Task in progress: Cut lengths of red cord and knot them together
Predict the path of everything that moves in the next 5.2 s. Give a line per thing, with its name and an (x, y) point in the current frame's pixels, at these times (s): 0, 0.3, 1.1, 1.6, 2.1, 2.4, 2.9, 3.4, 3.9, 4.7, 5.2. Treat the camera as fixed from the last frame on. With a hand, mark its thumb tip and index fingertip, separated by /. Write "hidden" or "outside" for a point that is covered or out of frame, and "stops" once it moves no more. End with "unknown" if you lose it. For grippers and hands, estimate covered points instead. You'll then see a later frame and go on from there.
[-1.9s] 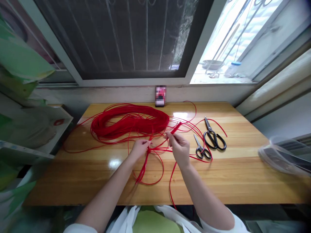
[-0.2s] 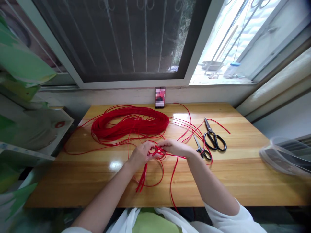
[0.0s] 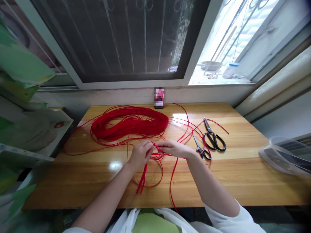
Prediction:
knotted bundle of red cords: (155, 146) (154, 143) (156, 137) (153, 137) (155, 138) (154, 140) (155, 144) (157, 140) (153, 139) (148, 144) (148, 141)
left hand: (153, 148)/(155, 149) (151, 141)/(154, 143) (132, 131)/(132, 133) (121, 134)/(119, 136) (122, 134)/(120, 136) (123, 134)/(118, 132) (154, 141)/(154, 136) (156, 137)/(155, 143) (153, 139)/(153, 145) (151, 141)/(151, 147) (150, 140)/(150, 144)

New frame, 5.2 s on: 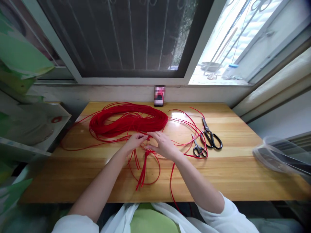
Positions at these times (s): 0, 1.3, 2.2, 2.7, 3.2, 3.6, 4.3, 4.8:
knotted bundle of red cords: (148, 137) (147, 144) (159, 132) (161, 131) (153, 132) (152, 136) (133, 149) (144, 141)
knotted bundle of red cords: (147, 152) (145, 149) (157, 140) (157, 136) (151, 137) (151, 140) (135, 151) (145, 144)
left hand: (150, 136)/(150, 140) (146, 150)/(145, 149) (142, 149)/(147, 143) (140, 124)/(139, 124) (140, 123)/(139, 124) (158, 133)/(155, 139) (139, 156)/(135, 156) (144, 148)/(149, 142)
right hand: (147, 146)/(147, 135) (152, 144)/(152, 145) (171, 127)/(175, 133) (174, 127)/(177, 133) (167, 127)/(169, 132) (162, 130)/(164, 134) (198, 100)/(201, 104) (180, 118)/(181, 111)

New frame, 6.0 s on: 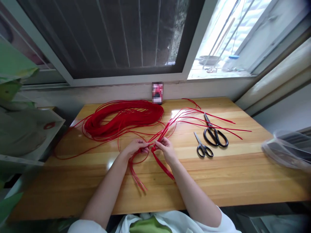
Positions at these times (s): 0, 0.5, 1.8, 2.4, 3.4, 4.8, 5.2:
knotted bundle of red cords: (143, 146) (143, 144) (145, 144) (144, 145) (145, 141) (142, 139) (138, 138)
knotted bundle of red cords: (154, 149) (153, 150) hidden (154, 151) (155, 152) (168, 144) (159, 148)
left hand: (150, 144)/(147, 147) (149, 142)/(147, 145) (150, 143)/(148, 145) (148, 141)/(148, 145) (147, 141)/(147, 144) (145, 138)/(143, 142) (140, 134)/(139, 137)

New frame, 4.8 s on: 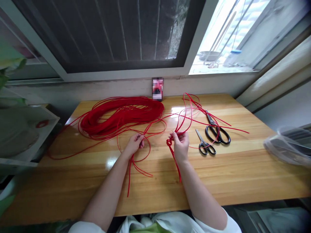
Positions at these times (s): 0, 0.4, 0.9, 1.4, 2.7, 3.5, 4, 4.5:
knotted bundle of red cords: (142, 137) (137, 136) (141, 136) (145, 138) stops
knotted bundle of red cords: (169, 142) (160, 146) (156, 148) (159, 150) (159, 159) (161, 158) (161, 158) (157, 159)
left hand: (146, 135)/(143, 140) (140, 132)/(139, 135) (144, 133)/(143, 137) (148, 137)/(146, 140) (150, 141)/(150, 144) (150, 141)/(150, 140) stops
right hand: (173, 131)/(176, 133) (164, 136)/(168, 138) (159, 138)/(163, 139) (162, 137)/(163, 140) (153, 142)/(154, 140) (154, 138)/(157, 142) (165, 134)/(160, 139) (156, 138)/(158, 141)

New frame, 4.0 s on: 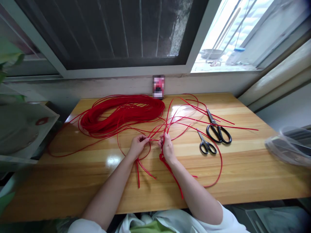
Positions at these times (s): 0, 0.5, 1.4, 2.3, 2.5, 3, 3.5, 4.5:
knotted bundle of red cords: (162, 157) (157, 158) (154, 154) (152, 150) (149, 150) (153, 148) (156, 149) (163, 148)
left hand: (151, 138)/(149, 140) (152, 137)/(149, 140) (158, 145)/(154, 142) (155, 139)/(153, 138) (154, 140)/(153, 138) (155, 139)/(152, 136) (154, 139)/(152, 138) (151, 137)/(153, 136)
right hand: (165, 133)/(160, 138) (157, 136)/(159, 140) (156, 135)/(159, 137) (155, 143)/(155, 142) (155, 145)/(155, 144) (156, 136)/(160, 140) (158, 136)/(163, 139) (162, 135)/(164, 131)

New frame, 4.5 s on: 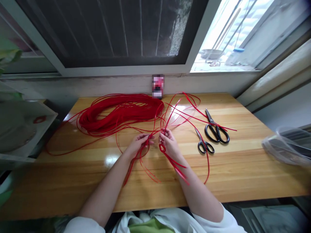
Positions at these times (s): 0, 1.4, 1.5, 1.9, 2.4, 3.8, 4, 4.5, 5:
knotted bundle of red cords: (162, 147) (163, 151) (163, 151) (163, 149) (164, 151) (160, 162) (158, 163) (162, 155) (160, 152)
left hand: (150, 136)/(152, 135) (155, 142)/(155, 140) (154, 141)/(154, 142) (149, 139)/(148, 141) (154, 140)/(152, 142) (147, 135)/(144, 140) (146, 133)/(144, 139) (146, 133)/(144, 138) (152, 139)/(149, 143)
right hand: (160, 134)/(163, 130) (157, 136)/(159, 140) (157, 136)/(158, 140) (153, 138)/(153, 140) (155, 140)/(158, 138) (153, 138)/(156, 141) (153, 138)/(154, 141) (156, 134)/(158, 136) (153, 139)/(158, 137)

